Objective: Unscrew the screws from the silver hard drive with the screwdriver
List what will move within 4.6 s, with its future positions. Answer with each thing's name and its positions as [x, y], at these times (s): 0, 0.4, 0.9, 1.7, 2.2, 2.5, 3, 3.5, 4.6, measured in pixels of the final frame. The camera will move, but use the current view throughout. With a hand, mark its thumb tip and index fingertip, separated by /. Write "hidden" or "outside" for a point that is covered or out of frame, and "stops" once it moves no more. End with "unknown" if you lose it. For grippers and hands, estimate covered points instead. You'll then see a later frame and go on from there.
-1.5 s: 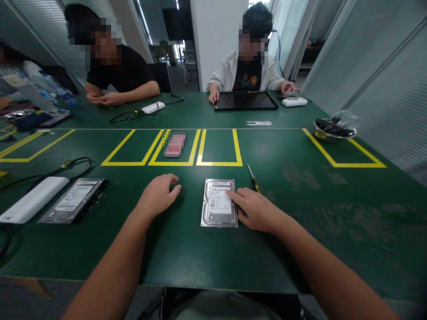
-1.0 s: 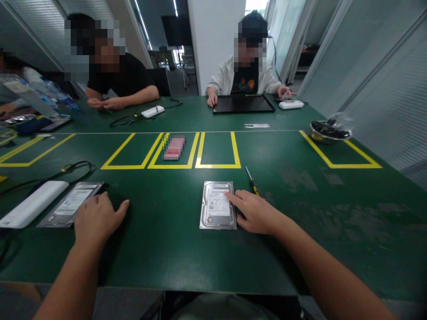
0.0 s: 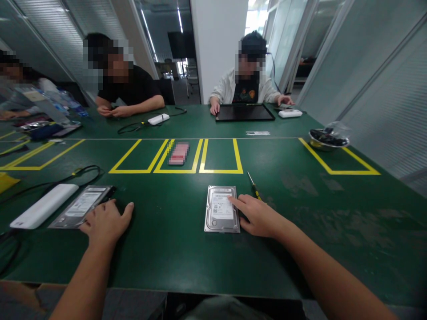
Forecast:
left hand: [132, 201]/[114, 202] [132, 202]/[115, 197] [126, 203]/[123, 200] [142, 199]/[145, 197] [199, 181]/[199, 180] [197, 180]/[200, 182] [202, 181]/[202, 186] [206, 185]/[206, 183] [203, 184]/[203, 185]

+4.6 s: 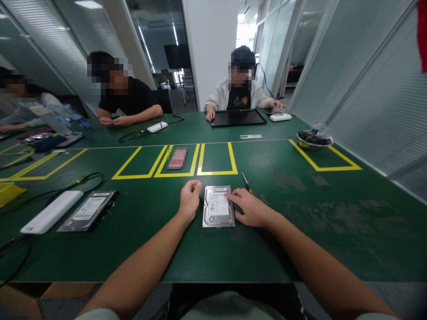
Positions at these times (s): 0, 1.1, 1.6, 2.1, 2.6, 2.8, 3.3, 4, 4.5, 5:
left hand: [201, 184]/[200, 185] [207, 187]/[207, 188] [214, 191]/[214, 193] [222, 201]/[221, 201] [225, 205]/[223, 205] [226, 206]/[225, 206] [231, 204]/[231, 205] stops
right hand: [235, 212]/[225, 195] [237, 208]/[226, 194] [236, 202]/[226, 195] [235, 201]/[227, 196] [235, 201]/[228, 198] [236, 201]/[228, 197] [236, 200]/[232, 202] [238, 199]/[234, 200] stops

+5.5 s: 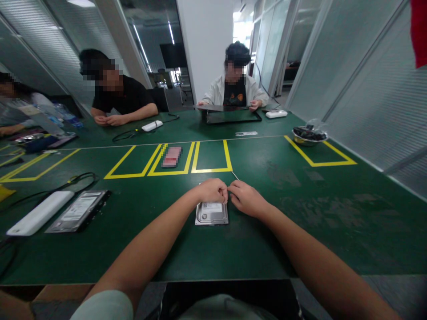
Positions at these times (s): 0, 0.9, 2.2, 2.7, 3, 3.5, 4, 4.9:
black and yellow screwdriver: [240, 181] [239, 183] [241, 176] [242, 162] [237, 162] [239, 164] [236, 169] [232, 175]
left hand: [223, 202]/[226, 202] [219, 211]/[220, 201] [220, 228]/[221, 203] [220, 228]/[221, 202] [220, 227]/[222, 202] [221, 227]/[222, 201] [220, 227]/[221, 202] [221, 218]/[222, 194]
right hand: [231, 195]/[228, 196] [240, 188]/[241, 184] [244, 179]/[245, 177] [245, 158]/[247, 159] [239, 151]/[242, 155] [239, 153]/[244, 159] [237, 159]/[242, 165] [238, 167]/[238, 167]

